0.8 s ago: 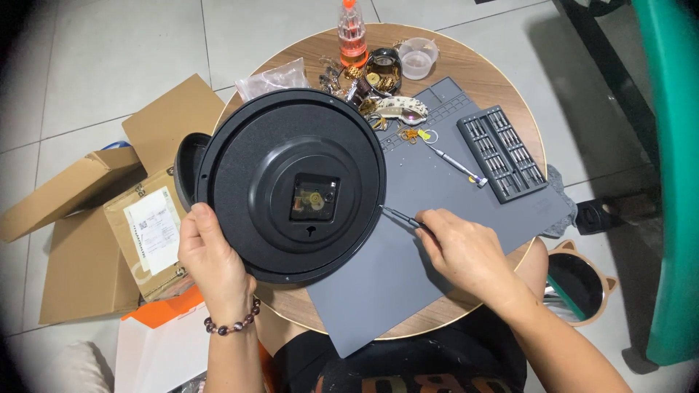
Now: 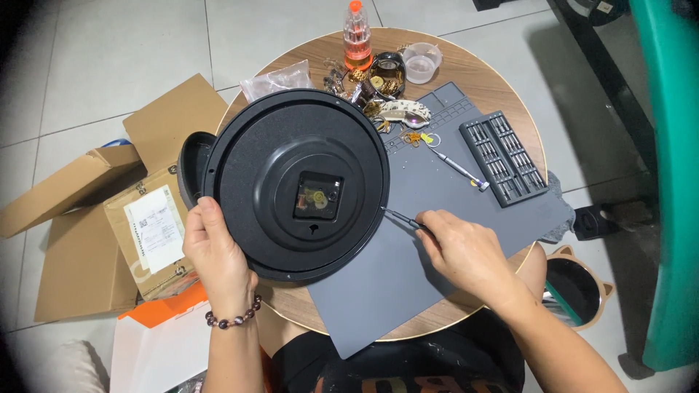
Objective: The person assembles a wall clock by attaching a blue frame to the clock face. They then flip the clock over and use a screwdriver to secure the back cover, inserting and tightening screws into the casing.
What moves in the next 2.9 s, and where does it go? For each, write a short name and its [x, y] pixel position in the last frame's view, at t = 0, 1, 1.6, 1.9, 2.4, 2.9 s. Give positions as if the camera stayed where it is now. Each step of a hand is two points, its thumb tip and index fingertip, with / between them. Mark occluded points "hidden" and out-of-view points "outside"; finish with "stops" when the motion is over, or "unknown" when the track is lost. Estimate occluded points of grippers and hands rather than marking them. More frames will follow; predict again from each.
dark gray precision screwdriver: [417, 225] [410, 220] [409, 216] stops
left hand: [197, 199]/[223, 208] [214, 188]/[232, 188] [209, 187]/[229, 186] [213, 187]/[231, 186] [213, 184]/[230, 184] [219, 186]/[234, 186]
right hand: [425, 233]/[419, 224] [415, 218]/[414, 222] [424, 221]/[422, 226] [421, 212]/[416, 216] [420, 211]/[416, 217] [417, 220]/[417, 216]

